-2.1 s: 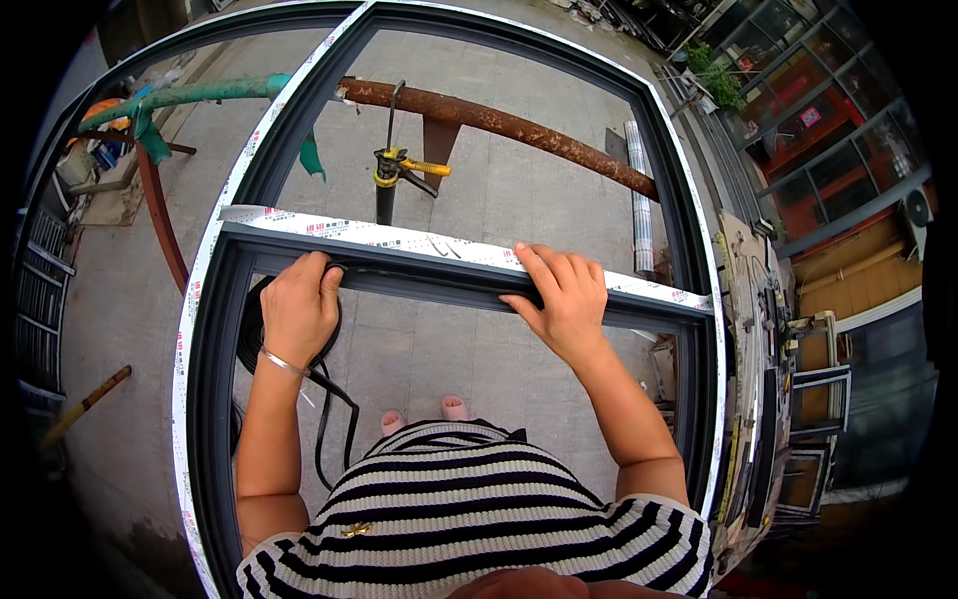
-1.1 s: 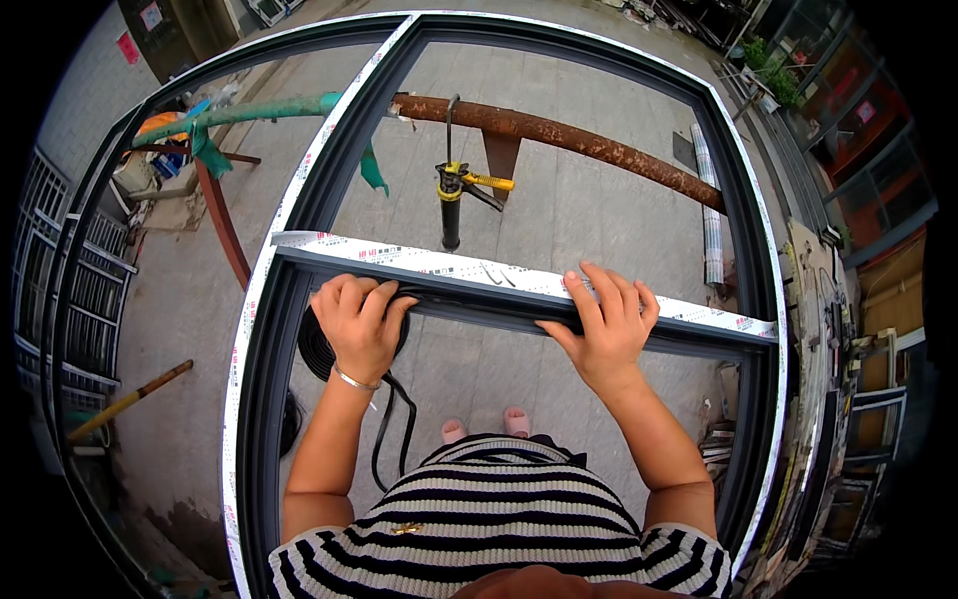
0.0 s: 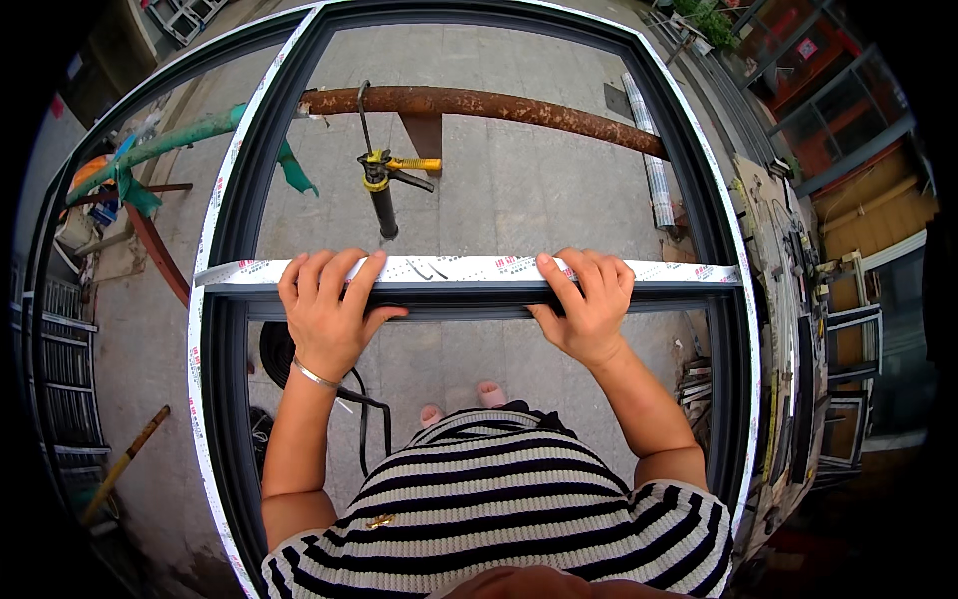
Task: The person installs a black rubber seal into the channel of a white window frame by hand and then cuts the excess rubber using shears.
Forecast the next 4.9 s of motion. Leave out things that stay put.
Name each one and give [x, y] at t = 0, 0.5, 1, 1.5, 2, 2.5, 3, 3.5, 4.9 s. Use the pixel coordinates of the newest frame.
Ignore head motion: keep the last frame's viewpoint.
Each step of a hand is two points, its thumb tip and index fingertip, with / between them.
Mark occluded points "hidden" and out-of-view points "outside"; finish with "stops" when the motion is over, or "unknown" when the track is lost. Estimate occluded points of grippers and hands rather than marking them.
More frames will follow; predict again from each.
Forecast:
black rubber seal strip: [427, 299] [442, 296] [441, 289] [482, 286] [525, 290] [528, 288] [443, 292] [409, 284] [317, 314]
left hand: [399, 308]/[375, 252] [410, 298]/[393, 250] [446, 298]/[437, 245] [468, 296]/[462, 244] [511, 295]/[522, 249] [506, 298]/[530, 249] [431, 297]/[438, 245] [395, 293]/[402, 240] [288, 356]/[264, 353]
right hand: [530, 305]/[541, 258] [497, 305]/[522, 252] [467, 296]/[493, 243] [509, 294]/[524, 245] [551, 299]/[572, 247] [604, 294]/[624, 247] [613, 295]/[633, 252] [488, 295]/[486, 237] [417, 301]/[404, 239]

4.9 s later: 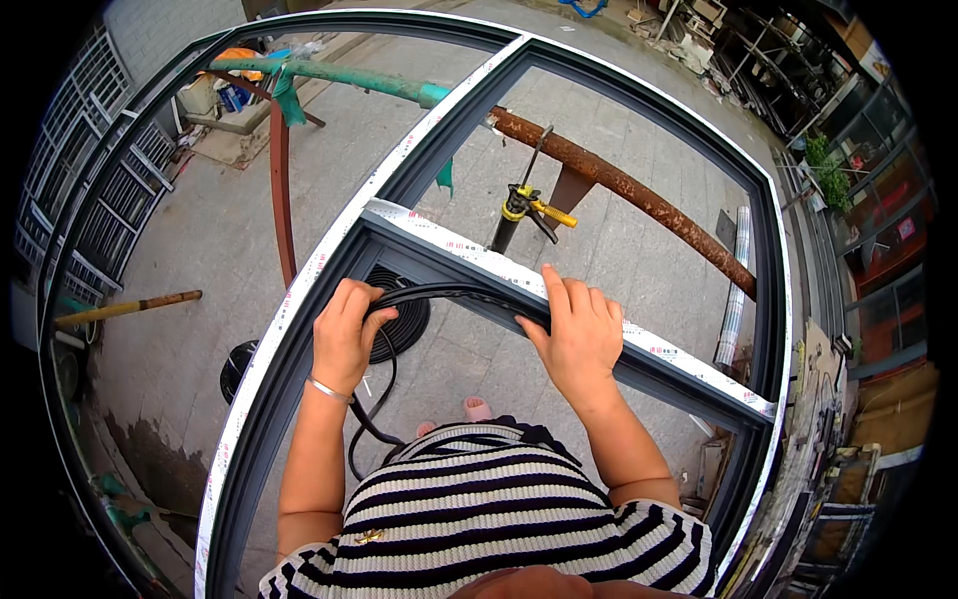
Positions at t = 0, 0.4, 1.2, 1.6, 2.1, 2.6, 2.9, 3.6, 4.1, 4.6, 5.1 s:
black rubber seal strip: [442, 291] [434, 274] [441, 274] [421, 264] [420, 260] [424, 258] [427, 256] [419, 256] [388, 295] [336, 281] [348, 280]
left hand: [392, 311]/[375, 297] [405, 273]/[386, 281] [406, 272]/[385, 277] [408, 263]/[388, 266] [419, 267]/[390, 264] [422, 263]/[392, 261] [424, 263]/[394, 261] [424, 267]/[397, 260] [380, 372]/[360, 359] [341, 332]/[326, 321] [363, 316]/[345, 292]
right hand: [525, 324]/[547, 269] [505, 317]/[521, 256] [497, 314]/[517, 247] [479, 304]/[497, 241] [472, 296]/[490, 246] [494, 306]/[500, 247] [477, 290]/[492, 243] [442, 271]/[461, 236] [436, 272]/[452, 234] [430, 276]/[446, 226] [430, 278]/[445, 224]

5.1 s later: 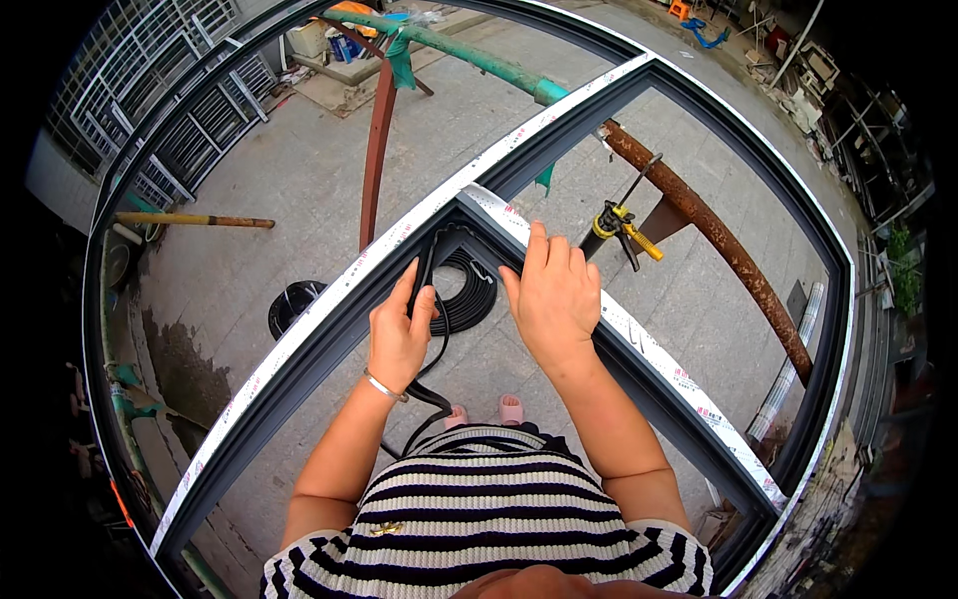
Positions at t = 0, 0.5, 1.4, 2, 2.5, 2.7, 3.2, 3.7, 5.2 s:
black rubber seal strip: [427, 255] [435, 248] [438, 245] [431, 245] [442, 242] [442, 242] [442, 241] [443, 243] [432, 243]
left hand: [432, 294]/[420, 265] [432, 281]/[426, 250] [433, 284]/[429, 251] [430, 275]/[422, 247] [433, 281]/[431, 248] [431, 280]/[430, 248] [436, 279]/[430, 247] [436, 277]/[428, 250] [424, 269]/[416, 247]
right hand: [508, 275]/[537, 226] [511, 277]/[540, 227] [516, 279]/[538, 225] [678, 342]/[683, 332] [621, 337]/[627, 327] [572, 317]/[581, 298] [466, 313]/[468, 290] [474, 266]/[476, 250] [449, 226]/[453, 238]

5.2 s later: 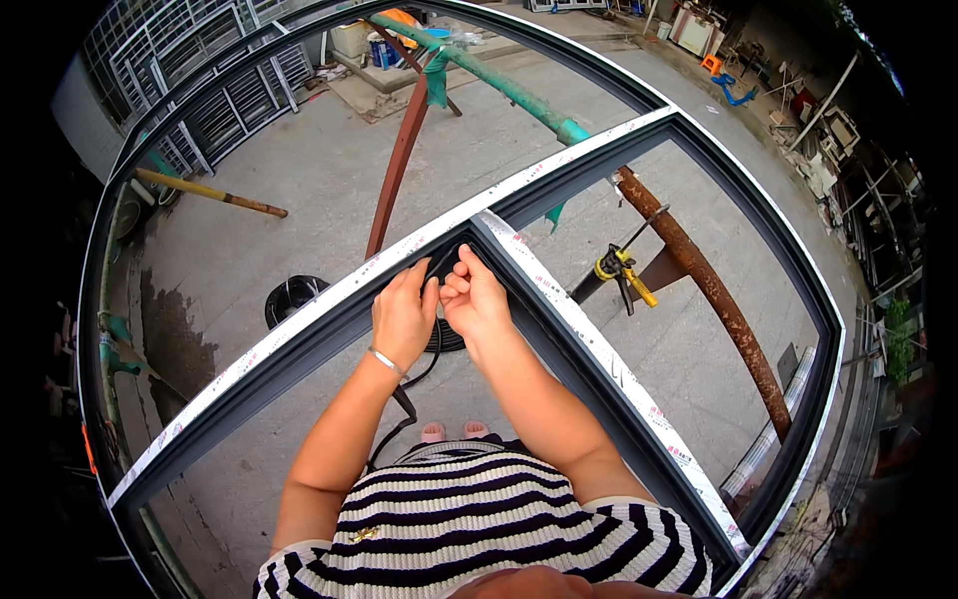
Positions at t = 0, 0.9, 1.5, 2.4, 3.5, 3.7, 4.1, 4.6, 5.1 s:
black rubber seal strip: [443, 258] [444, 258] [437, 257] [446, 271] [339, 456] [331, 453] [331, 458] stops
left hand: [432, 280]/[428, 258] [457, 266]/[439, 252] [440, 267]/[428, 255] [442, 276]/[431, 275] [509, 301]/[506, 305] [490, 321]/[490, 323] [474, 347]/[477, 345] [476, 360]/[479, 355] [474, 349]/[478, 345]
right hand: [461, 244]/[463, 256] [456, 329]/[446, 324] [476, 357]/[467, 353] [482, 349]/[472, 348] [119, 416]/[109, 417] [118, 431]/[110, 426] [124, 432]/[110, 419] [121, 426]/[117, 419] [114, 428]/[111, 415]

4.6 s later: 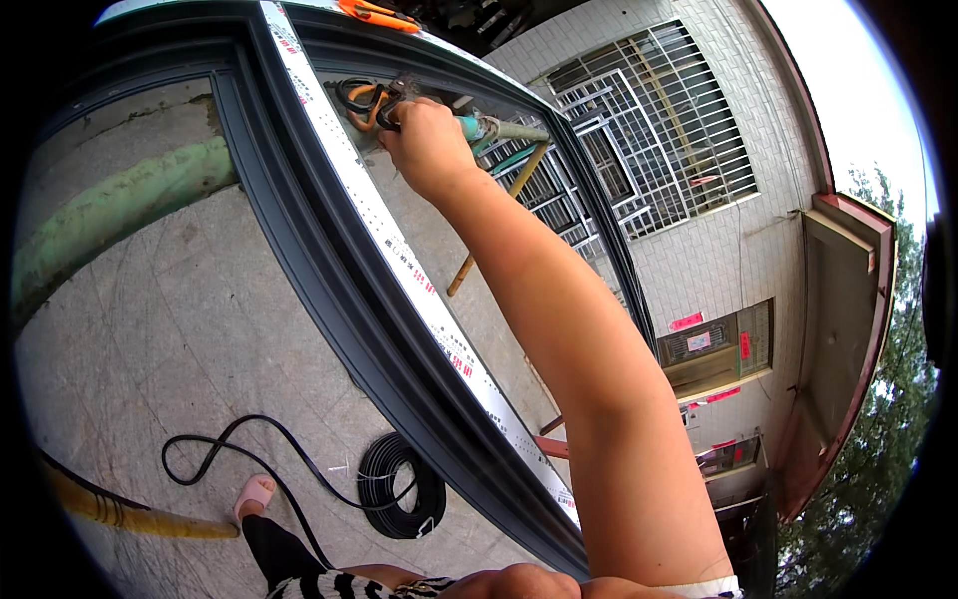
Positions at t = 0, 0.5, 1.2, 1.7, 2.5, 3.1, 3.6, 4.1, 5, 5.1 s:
black rubber seal strip: [262, 457] [264, 457] outside outside outside outside outside outside stops
black metal shears: [386, 99] [389, 90] [819, 473] outside outside outside stops
right hand: [382, 137]/[394, 130] [392, 121]/[410, 124] [804, 476]/[799, 461] outside outside outside outside stops

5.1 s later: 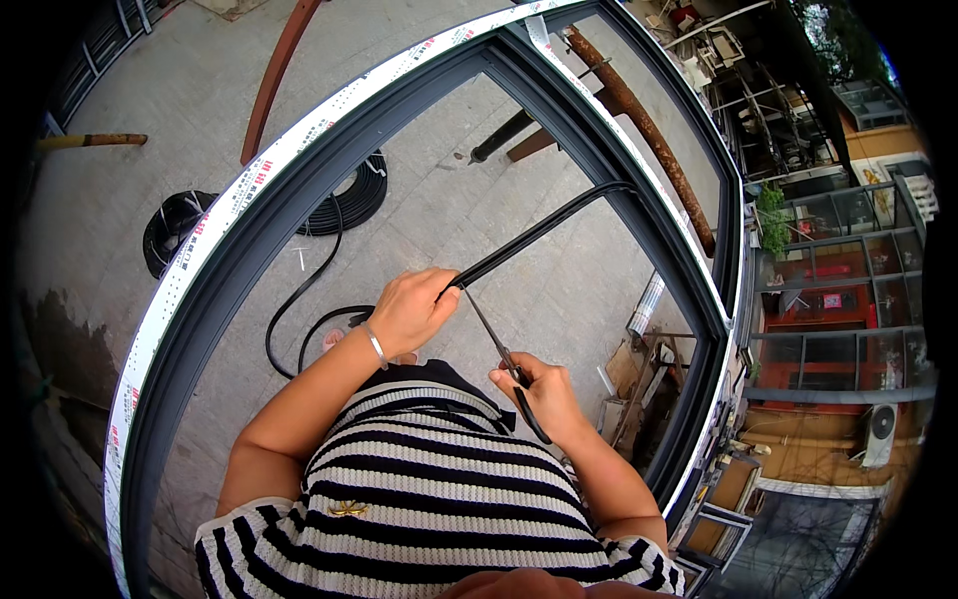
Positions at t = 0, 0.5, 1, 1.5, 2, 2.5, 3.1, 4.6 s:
black rubber seal strip: [472, 274] [466, 276] [459, 273] [452, 263] [442, 258] [442, 250] [437, 263] [437, 274]
black metal shears: [509, 364] [508, 361] [505, 358] [517, 349] [518, 326] [517, 306] [483, 272] [475, 269]
left hand: [455, 294]/[456, 283] [445, 298]/[457, 290] [434, 294]/[454, 298] [431, 290]/[445, 293] [419, 284]/[422, 290] [427, 275]/[429, 281] [426, 282]/[424, 297] [421, 281]/[426, 302]
right hand: [492, 376]/[505, 369] [495, 373]/[509, 363] [492, 369]/[497, 369] [508, 368]/[511, 359] [512, 346]/[514, 332] [508, 326]/[507, 313] [485, 294]/[482, 285] [479, 291]/[476, 279]

